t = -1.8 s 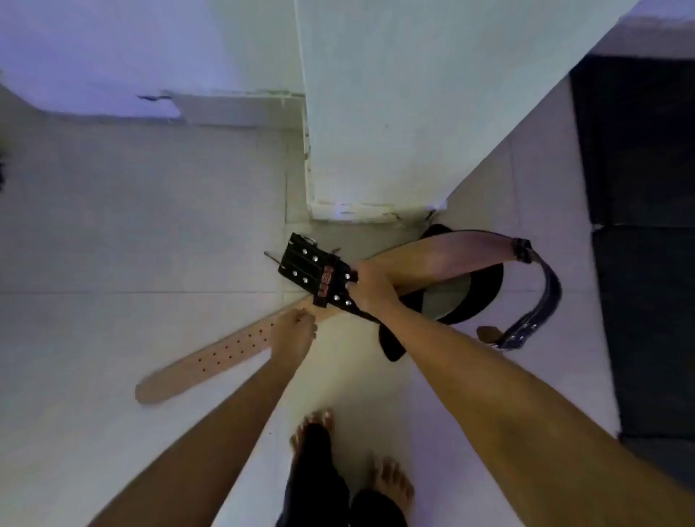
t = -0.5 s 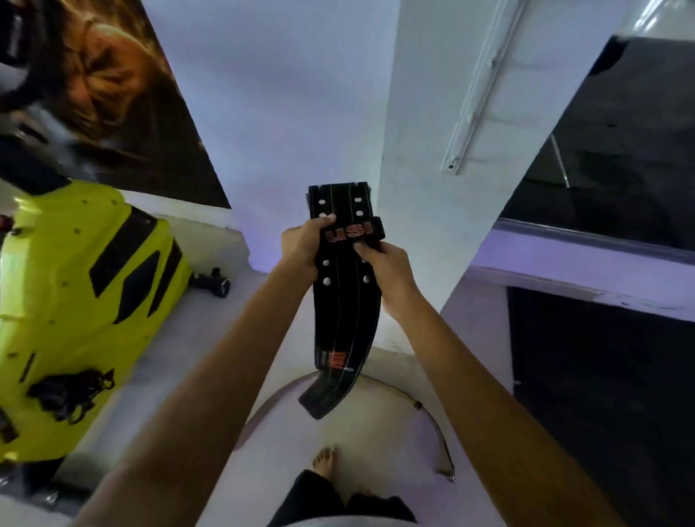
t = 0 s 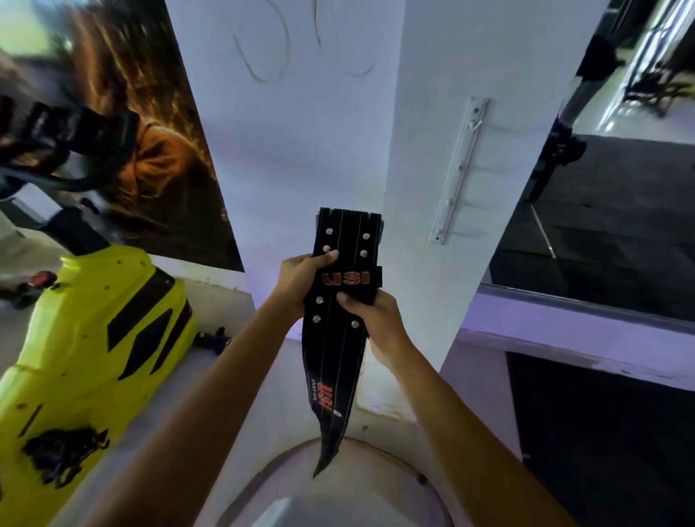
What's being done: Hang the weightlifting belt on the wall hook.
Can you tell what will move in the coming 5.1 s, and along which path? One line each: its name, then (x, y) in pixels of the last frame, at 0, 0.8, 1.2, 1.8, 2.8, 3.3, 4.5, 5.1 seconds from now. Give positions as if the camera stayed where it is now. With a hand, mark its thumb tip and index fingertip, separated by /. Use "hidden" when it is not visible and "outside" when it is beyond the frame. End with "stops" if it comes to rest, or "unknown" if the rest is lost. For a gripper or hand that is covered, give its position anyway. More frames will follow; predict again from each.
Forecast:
black USI weightlifting belt: (339, 331) (341, 305) (325, 313) (322, 366) (331, 359) (335, 363) (497, 4) (476, 29)
left hand: (337, 256)/(335, 263) (318, 270)/(318, 262) (304, 273)/(308, 253) (305, 349)/(317, 292) (328, 267)/(328, 272) (339, 256)/(346, 255) outside outside
right hand: (333, 303)/(337, 292) (336, 249)/(334, 241) (313, 311)/(319, 293) (335, 265)/(330, 263) (345, 290)/(351, 273) (376, 271)/(379, 259) outside outside

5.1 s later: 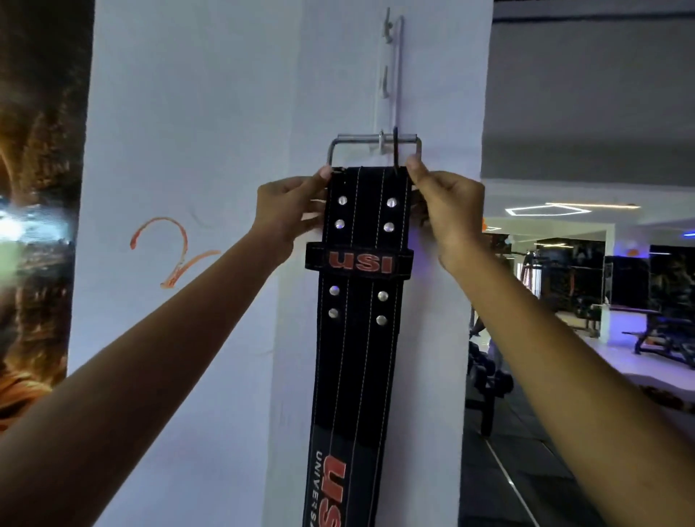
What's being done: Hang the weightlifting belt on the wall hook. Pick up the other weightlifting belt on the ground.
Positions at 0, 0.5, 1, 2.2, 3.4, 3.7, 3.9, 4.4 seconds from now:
black USI weightlifting belt: (356, 348) (284, 454) outside stops
left hand: (332, 173)/(330, 191) (317, 424)/(316, 425) outside outside outside outside outside outside
right hand: (406, 158)/(404, 197) (399, 419)/(390, 422) outside outside outside unknown

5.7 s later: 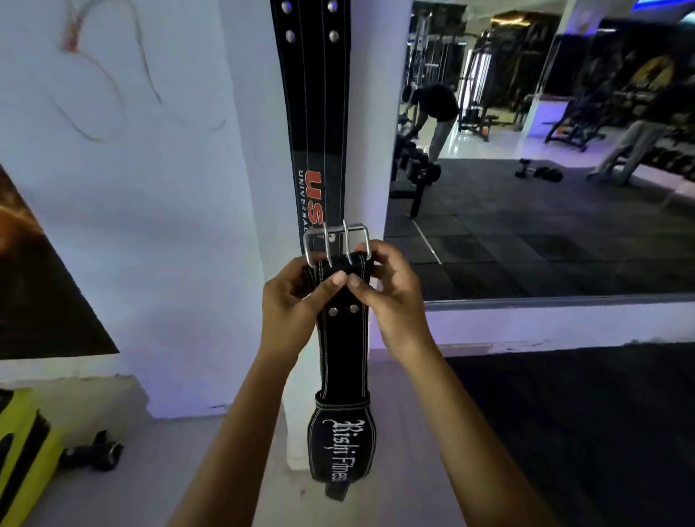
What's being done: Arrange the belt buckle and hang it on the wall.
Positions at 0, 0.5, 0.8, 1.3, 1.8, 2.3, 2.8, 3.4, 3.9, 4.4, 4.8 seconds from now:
Rishi Fitness weightlifting belt: (343, 391) (336, 373) (316, 381) (301, 392) (311, 375) (324, 407) (297, 411) (313, 415) (325, 428) (310, 431) (319, 430)
left hand: (338, 273)/(333, 257) (313, 258)/(310, 250) (292, 242)/(287, 247) (306, 286)/(312, 280) (290, 304)/(289, 307) (309, 286)/(310, 280) (284, 270)/(284, 266) (297, 295)/(286, 270) (297, 301)/(278, 270) (307, 299)/(314, 282) (303, 296)/(316, 277)
right hand: (349, 275)/(359, 247) (329, 242)/(338, 223) (303, 331)/(313, 331) (309, 295)/(305, 291) (298, 281)/(295, 287) (324, 306)/(314, 301) (288, 397)/(290, 379) (304, 299)/(325, 268) (310, 308)/(335, 272) (320, 309)/(322, 279) (317, 304)/(318, 291)

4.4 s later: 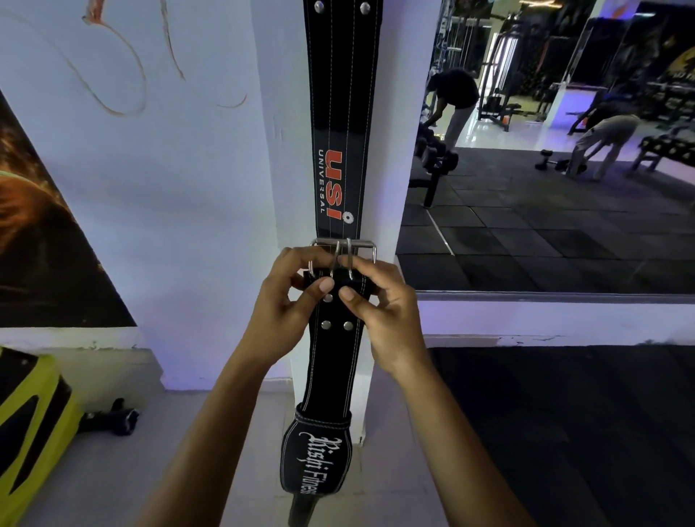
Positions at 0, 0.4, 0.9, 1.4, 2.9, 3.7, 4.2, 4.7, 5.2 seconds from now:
Rishi Fitness weightlifting belt: (325, 407) (335, 406) (348, 403) (345, 390) outside outside (342, 56) (344, 118) (349, 143)
left hand: (328, 278)/(335, 261) (324, 275)/(338, 256) (330, 262)/(313, 223) (320, 247)/(335, 247) outside outside outside (318, 135)/(323, 130) (315, 235)/(325, 217)
right hand: (339, 289)/(342, 259) (337, 283)/(340, 270) (348, 268)/(388, 238) (380, 244)/(364, 244) outside outside outside (362, 138)/(356, 138) (357, 216)/(364, 235)

